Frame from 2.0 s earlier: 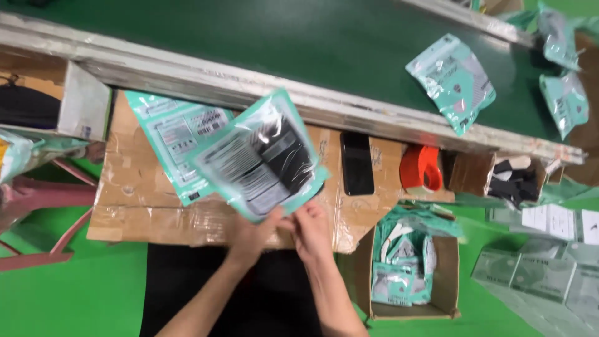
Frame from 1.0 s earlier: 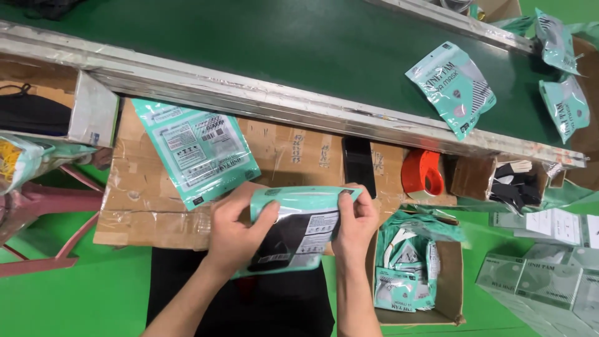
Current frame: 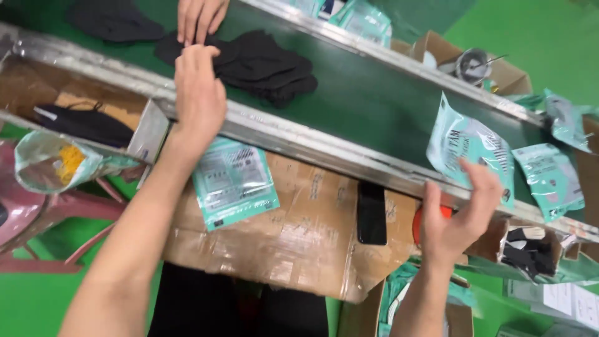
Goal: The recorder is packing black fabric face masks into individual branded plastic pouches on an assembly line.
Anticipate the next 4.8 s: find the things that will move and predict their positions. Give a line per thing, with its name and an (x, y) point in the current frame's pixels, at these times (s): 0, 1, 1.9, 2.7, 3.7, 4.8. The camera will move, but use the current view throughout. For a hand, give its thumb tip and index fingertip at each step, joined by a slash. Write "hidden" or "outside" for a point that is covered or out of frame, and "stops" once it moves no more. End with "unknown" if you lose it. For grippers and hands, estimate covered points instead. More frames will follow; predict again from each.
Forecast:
teal plastic mask pouch: (471, 154) (498, 150) stops
stack of empty teal pouches: (234, 183) (234, 183) (234, 183) (234, 183) (224, 172) (232, 168)
cardboard box of teal pouch scraps: (421, 307) (420, 306) (412, 311) (424, 302) (394, 307) (394, 307)
left hand: (222, 86)/(225, 58) (337, 284)/(353, 257) (342, 284)/(358, 259) (344, 284)/(360, 257) (205, 196)/(185, 174) (191, 127)/(165, 81)
right hand: (429, 186)/(450, 173) (367, 293)/(371, 291) (351, 297)/(351, 294) (364, 294)/(381, 289) (295, 210)/(299, 193) (299, 189)/(297, 178)

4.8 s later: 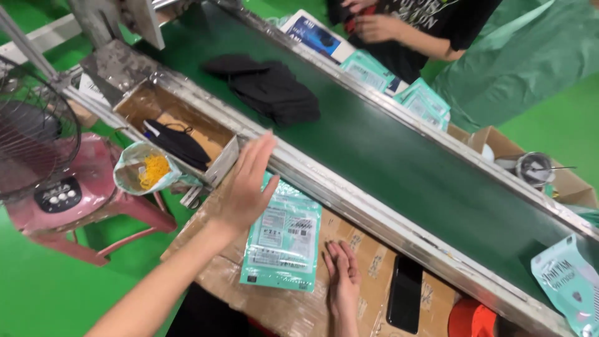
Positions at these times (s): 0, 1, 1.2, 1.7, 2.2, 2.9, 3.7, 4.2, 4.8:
teal plastic mask pouch: hidden hidden hidden hidden (290, 226) (278, 230) (284, 237) (308, 244) (299, 231)
stack of black face masks: (276, 94) (387, 282) (381, 288) (377, 290) (371, 285) (308, 281) (311, 291) (335, 282) (334, 275)
left hand: (279, 179)/(275, 140) (346, 318)/(358, 247) (345, 320)/(349, 252) (346, 321)/(353, 258) (301, 274)/(307, 264) (277, 282)/(289, 271) (274, 279)/(285, 266) (314, 285)/(317, 281) (292, 279)/(289, 268)
right hand: (344, 255)/(342, 243) (360, 321)/(384, 289) (353, 316)/(381, 295) (337, 316)/(390, 285) (371, 310)/(382, 296) (313, 280)/(315, 269) (315, 287)/(318, 277) (319, 289)/(330, 287) (321, 303)/(326, 288)

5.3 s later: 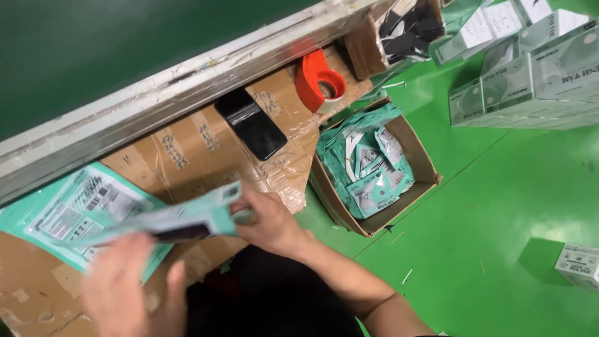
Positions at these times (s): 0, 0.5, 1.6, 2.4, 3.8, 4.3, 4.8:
teal plastic mask pouch: (168, 221) (187, 238) outside stops
teal plastic mask pouch: hidden hidden hidden hidden (117, 219) (138, 191) (152, 180)
stack of black face masks: (178, 231) (188, 247) hidden hidden hidden hidden hidden
stack of black face masks: hidden hidden outside (209, 178) (178, 230) (171, 238) (143, 189)
left hand: (185, 262)/(172, 245) (131, 276)/(121, 257) outside (192, 218)/(152, 180) (122, 250)/(111, 238) (136, 260)/(120, 247) (179, 236)/(178, 223)
right hand: (218, 225)/(222, 206) (235, 201)/(235, 191) (233, 102)/(226, 77) (236, 184)/(234, 151) (176, 212)/(170, 202) (175, 217)/(172, 199) (196, 206)/(195, 208)

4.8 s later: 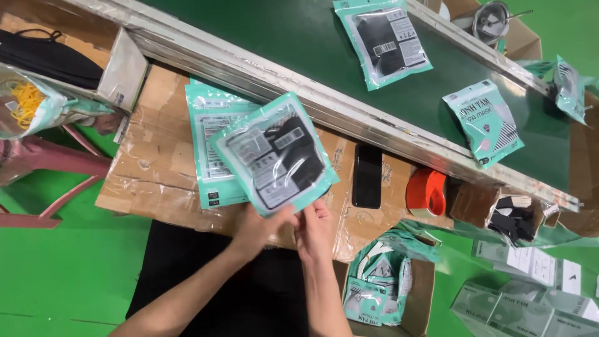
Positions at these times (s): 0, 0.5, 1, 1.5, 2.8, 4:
teal plastic mask pouch: (274, 154) (307, 200) (310, 198) (308, 219) (435, 123) (435, 123)
stack of empty teal pouches: (213, 140) (213, 140) (213, 140) (213, 140) (247, 161) (192, 161)
stack of black face masks: (292, 159) (288, 203) (303, 207) (296, 231) hidden hidden
left hand: (287, 205)/(289, 197) (300, 196)/(310, 170) (276, 186)/(279, 177) (288, 201)/(285, 199) (221, 166)/(222, 156) (229, 224)/(211, 187)
right hand: (303, 198)/(300, 198) (317, 217)/(322, 209) (352, 206)/(364, 194) (336, 207)/(337, 213) (286, 178)/(291, 162) (261, 188)/(262, 184)

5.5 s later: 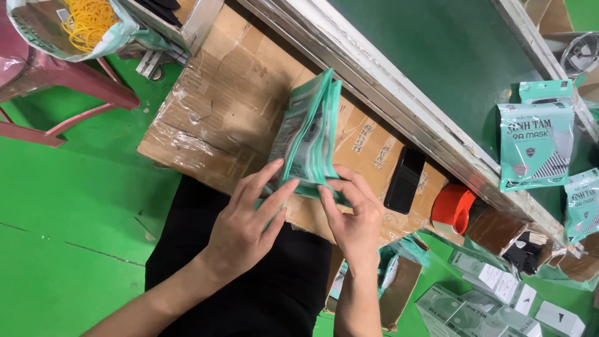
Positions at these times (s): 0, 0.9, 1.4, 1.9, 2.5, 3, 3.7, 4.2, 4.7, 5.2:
stack of empty teal pouches: (307, 139) (318, 140) (316, 143) (314, 145) (319, 147) (319, 149) (317, 145) (318, 148) stops
left hand: (283, 208)/(296, 179) (294, 214)/(304, 167) (304, 219)/(298, 173) (305, 185)/(303, 176) (305, 182)/(304, 172) (310, 178)/(301, 174) (315, 179)/(305, 173) (313, 178)/(302, 174) (306, 176)/(302, 173) (297, 175)/(301, 156)
right hand: (322, 188)/(326, 181) (341, 186)/(337, 180) (324, 192)/(321, 184) (314, 208)/(316, 191) (334, 195)/(339, 192) (335, 197)/(336, 194) (326, 201)/(322, 186) (323, 198)/(330, 192) (341, 192)/(338, 182) (325, 207)/(321, 198)

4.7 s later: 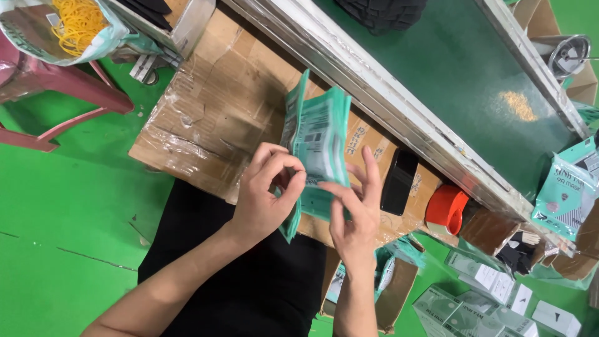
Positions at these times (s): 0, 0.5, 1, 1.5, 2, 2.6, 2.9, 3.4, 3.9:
left hand: (304, 175)/(300, 171) (295, 174)/(300, 154) (299, 176)/(303, 162) (300, 176)/(302, 159) (296, 175)/(302, 161) (309, 179)/(293, 168) (310, 178)/(296, 167) stops
right hand: (338, 192)/(335, 181) (321, 206)/(317, 197) (331, 200)/(336, 199) (305, 211)/(309, 188) (326, 197)/(324, 188) (339, 189)/(348, 186) (312, 206)/(315, 190) (323, 201)/(329, 197) (329, 205)/(322, 188)

